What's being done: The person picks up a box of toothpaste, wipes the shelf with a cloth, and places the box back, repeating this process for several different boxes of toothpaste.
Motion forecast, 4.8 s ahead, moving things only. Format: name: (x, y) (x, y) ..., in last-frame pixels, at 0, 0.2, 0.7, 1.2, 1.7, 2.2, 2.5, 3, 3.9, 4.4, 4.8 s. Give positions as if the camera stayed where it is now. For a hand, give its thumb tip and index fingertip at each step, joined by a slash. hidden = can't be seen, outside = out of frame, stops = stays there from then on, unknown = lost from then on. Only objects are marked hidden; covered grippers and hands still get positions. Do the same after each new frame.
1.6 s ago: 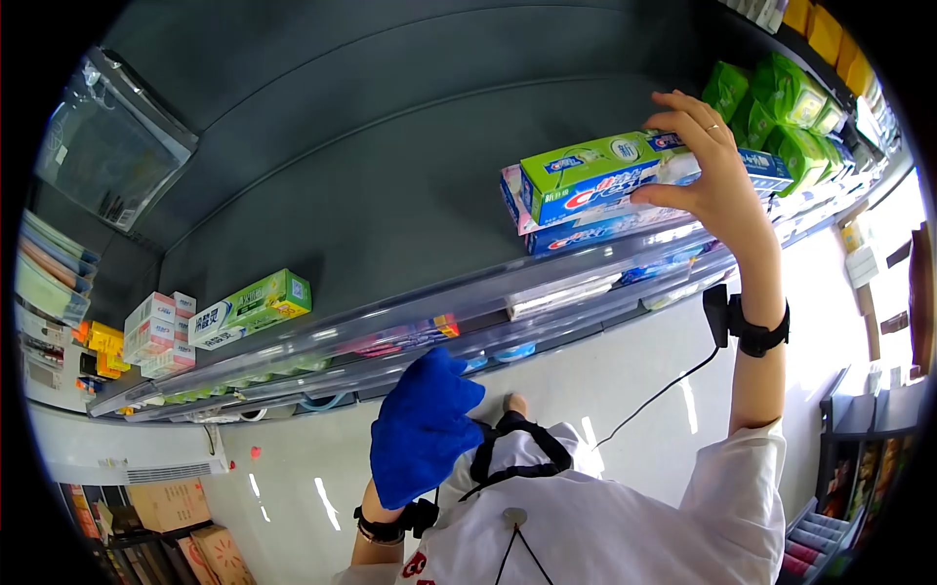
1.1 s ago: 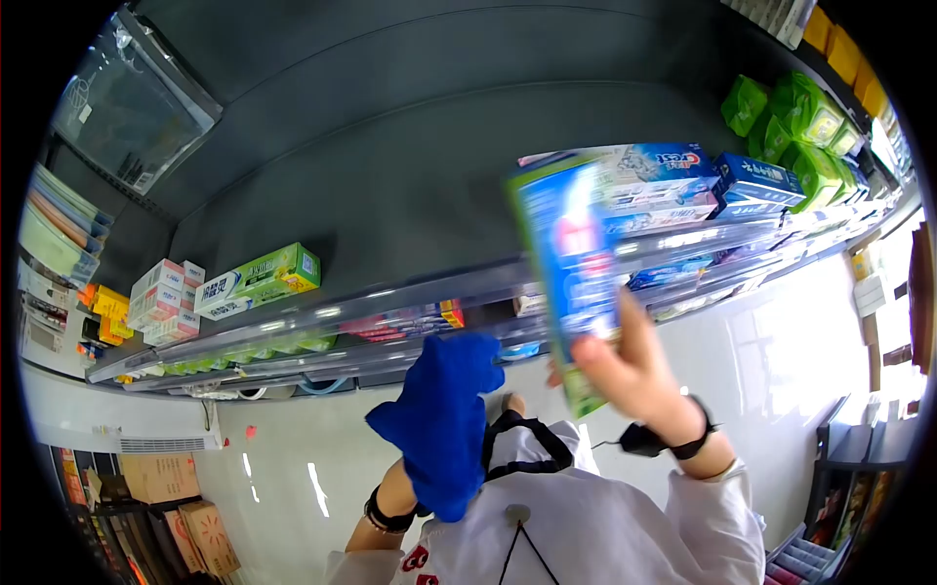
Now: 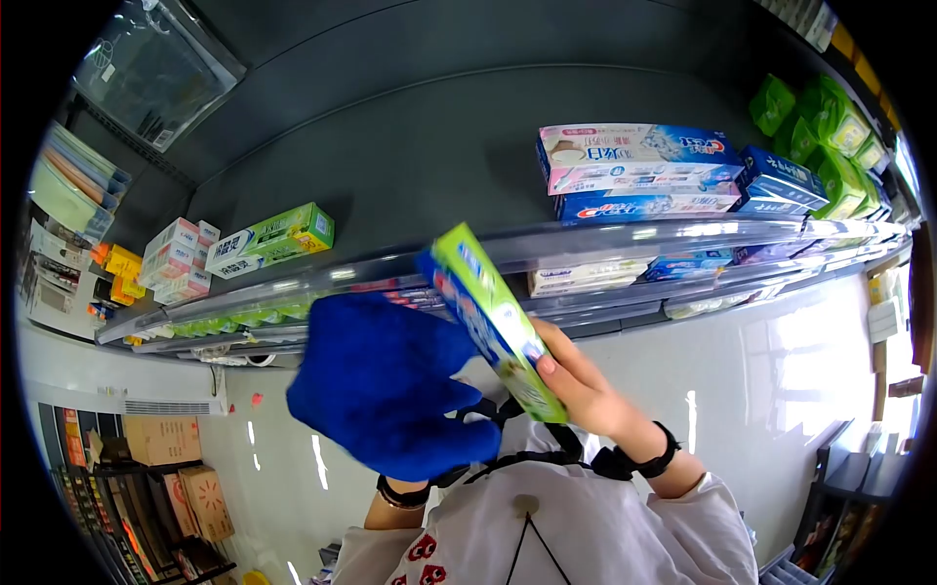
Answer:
blue cleaning cloth: (384, 383) (458, 382) (363, 361) (423, 403) (392, 376) (317, 390) (285, 386) (266, 376) (269, 373) (311, 376) (420, 399)
green Crest toothpaste box: (495, 322) (437, 287) (456, 383) (396, 290) (396, 188) (416, 207) (463, 198) (463, 198) (419, 211) stops
left hand: (465, 395)/(447, 349) (517, 384)/(500, 341) (402, 357)/(387, 326) (448, 324)/(414, 285) (417, 347)/(380, 317) (331, 371)/(319, 341) (289, 369)/(279, 343) (268, 363)/(262, 336) (282, 366)/(277, 334) (336, 385)/(332, 360) (445, 397)/(433, 351)
right hand: (536, 356)/(508, 315) (501, 355)/(470, 303) (517, 413)/(494, 364) (448, 369)/(443, 319) (442, 205)/(421, 166) (410, 201)/(383, 160) (295, 238)/(273, 215) (280, 246)/(256, 218) (370, 226)/(367, 175) (444, 303)/(429, 245) (514, 395)/(510, 329)

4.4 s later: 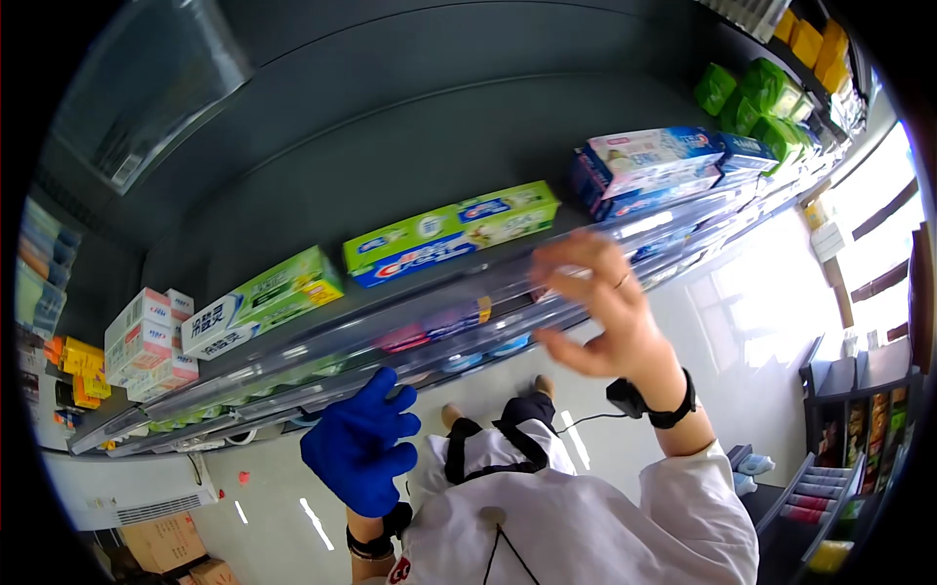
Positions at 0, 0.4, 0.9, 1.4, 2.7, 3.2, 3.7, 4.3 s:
blue cleaning cloth: (360, 443) (488, 428) (526, 325) (454, 214) (457, 229) stops
pink and blue Crest toothpaste box: (651, 152) (651, 152) (651, 152) (651, 152) (433, 146) (205, 242) (214, 211) (248, 220)
pink and blue Crest toothpaste box: (656, 180) (656, 180) (656, 180) (656, 180) (460, 204) (221, 286) (222, 242) (256, 249)
pink and blue Crest toothpaste box: (656, 199) (656, 199) (656, 199) (656, 199) (421, 251) (212, 309) (213, 269) (217, 266)
left hand: (408, 442)/(397, 417) (548, 410)/(526, 370) (459, 317)/(404, 262) (409, 187)/(375, 189) (274, 270)/(211, 198) (134, 309)/(132, 288) (154, 249)/(153, 250) (196, 257)/(165, 245)
right hand: (544, 316)/(544, 260) (572, 393)/(549, 334) (675, 372)/(655, 286) (698, 243)/(712, 172) (638, 126)/(578, 70) (248, 214)/(299, 150) (242, 172)/(278, 141) (272, 241)/(273, 141)

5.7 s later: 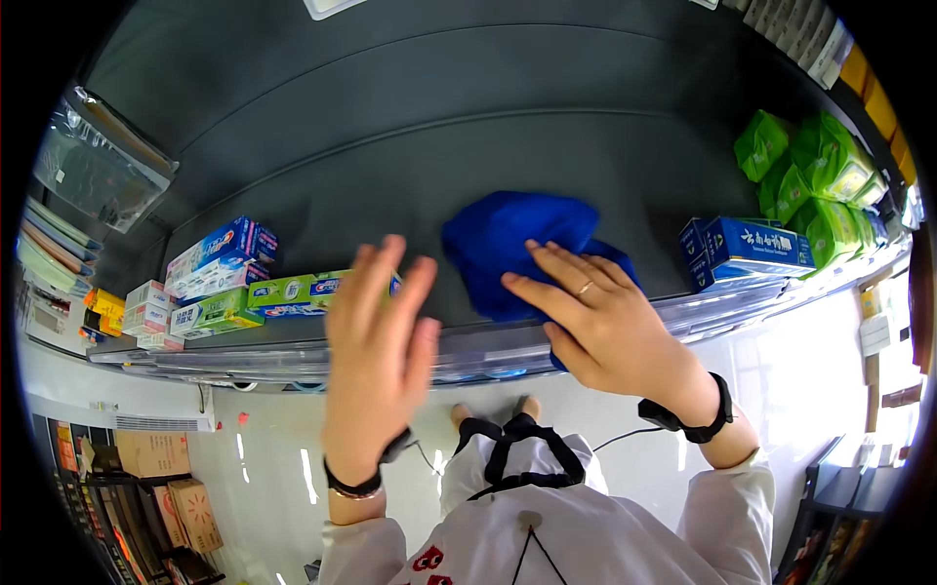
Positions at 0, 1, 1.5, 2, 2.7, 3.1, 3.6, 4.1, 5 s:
blue cleaning cloth: (520, 246) (584, 241) (528, 250) (427, 220) (519, 204) (504, 230) (506, 260) (670, 403) (573, 397)
left hand: (420, 322)/(424, 260) (590, 308)/(593, 267) (526, 337)/(518, 302) (511, 345)/(483, 270) (508, 281)/(487, 247) (468, 279)/(438, 216) (490, 303)/(430, 218) (634, 425)/(639, 337) (577, 415)/(555, 365)
right hand: (552, 320)/(517, 270) (643, 328)/(633, 276) (606, 262)/(578, 225) (432, 178)/(383, 190) (582, 215)/(596, 195) (516, 301)/(544, 274) (547, 299)/(546, 256) (742, 436)/(723, 354) (596, 401)/(607, 390)

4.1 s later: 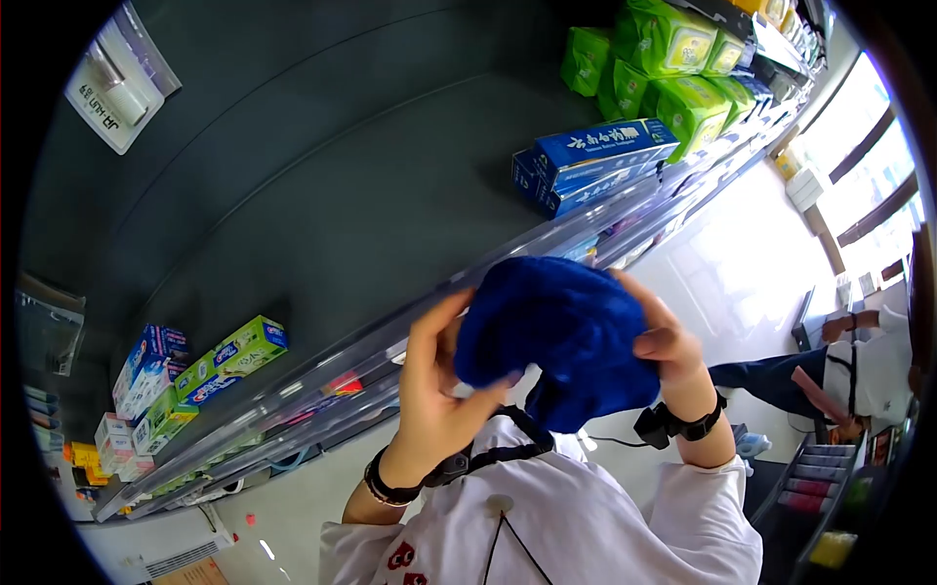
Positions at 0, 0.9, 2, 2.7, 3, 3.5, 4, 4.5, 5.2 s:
blue cleaning cloth: (559, 336) (465, 371) (307, 527) (255, 542) (243, 539) (218, 555) (244, 571) (238, 573) (233, 513)
pink and blue Crest toothpaste box: (141, 360) (141, 360) (141, 360) (141, 360) (140, 363) (163, 507) (235, 542) (223, 537) (271, 583)
left hand: (516, 372)/(468, 287) (479, 384)/(434, 346) (330, 516)/(315, 488) (275, 520)/(227, 505) (262, 526)/(230, 512) (227, 529)/(206, 523) (233, 537)/(217, 530) (234, 536)/(207, 543) (255, 531)/(240, 514)
right hand: (649, 337)/(590, 266) (477, 364)/(485, 349) (366, 580)/(353, 568) (150, 382)/(118, 332) (161, 365)/(148, 321) (201, 528)/(169, 485) (269, 556)/(241, 524) (220, 544)/(196, 485) outside/(204, 580)

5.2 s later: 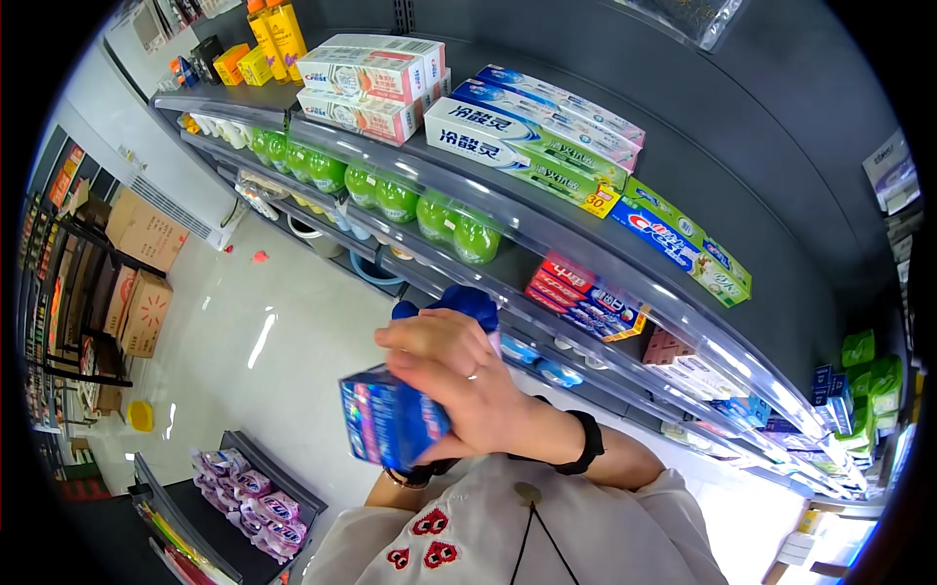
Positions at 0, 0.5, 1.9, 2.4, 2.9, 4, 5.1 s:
blue cleaning cloth: (461, 307) (391, 383) (563, 371) (578, 407) (561, 422) (335, 292) (330, 263)
pink and blue Crest toothpaste box: (392, 412) (408, 341) (783, 328) (793, 348) stops
pink and blue Crest toothpaste box: (548, 120) (548, 120) (548, 120) (548, 120) (548, 120) (541, 123) (360, 235)
left hand: (478, 355)/(459, 314) (363, 348)/(371, 301) (589, 370)/(579, 333) (601, 397)/(596, 366) (590, 421)/(585, 381) (380, 305)/(389, 292) (415, 308)/(410, 240)
right hand: (395, 455)/(381, 354) (422, 397)/(417, 300) (800, 361)/(813, 318) (795, 360)/(804, 331) (786, 375)/(806, 341) (594, 143)/(602, 117) (396, 287)/(389, 228)

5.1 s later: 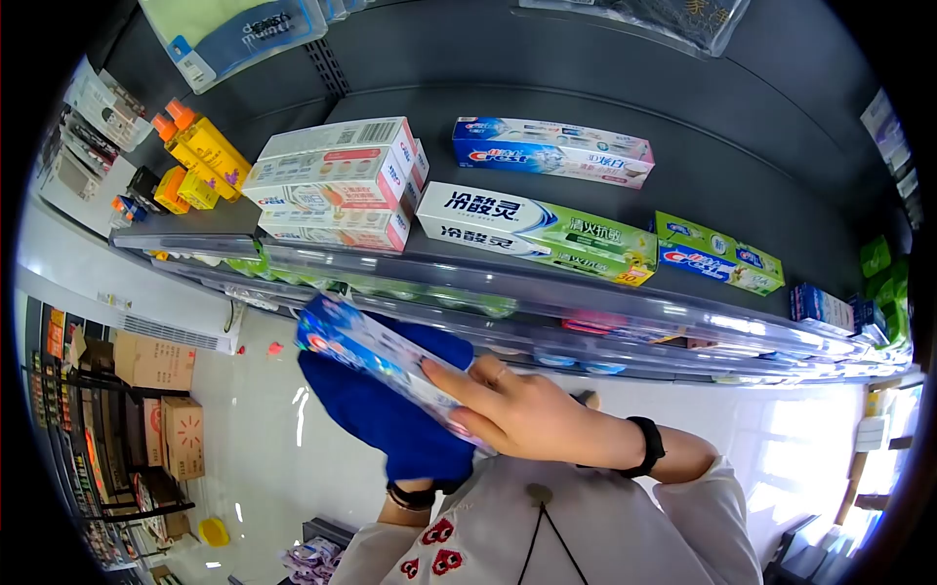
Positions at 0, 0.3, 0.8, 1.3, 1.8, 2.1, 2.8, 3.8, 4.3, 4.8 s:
blue cleaning cloth: (384, 409) (362, 400) (423, 442) (366, 372) (401, 408) (327, 401) (461, 407) (702, 419) (725, 422) (726, 421)
pink and blue Crest toothpaste box: (398, 366) (420, 392) (334, 347) (389, 407) (380, 392) (491, 399) (845, 265) (827, 276) (827, 276) (822, 286)
left hand: (484, 417)/(456, 359) (449, 379)/(409, 318) (516, 432)/(492, 377) (458, 410)/(421, 357) (433, 404)/(396, 352) (422, 398)/(390, 350) (509, 406)/(496, 360) (703, 421)/(716, 383) (723, 420)/(737, 385) (727, 430)/(740, 399)
right hand: (462, 412)/(432, 361) (487, 427)/(468, 364) (416, 398)/(392, 330) (462, 429)/(441, 358) (462, 413)/(410, 394) (559, 453)/(563, 360) (857, 296)/(866, 267) (837, 323)/(842, 297) (828, 314)/(848, 263) (825, 325)/(836, 277)

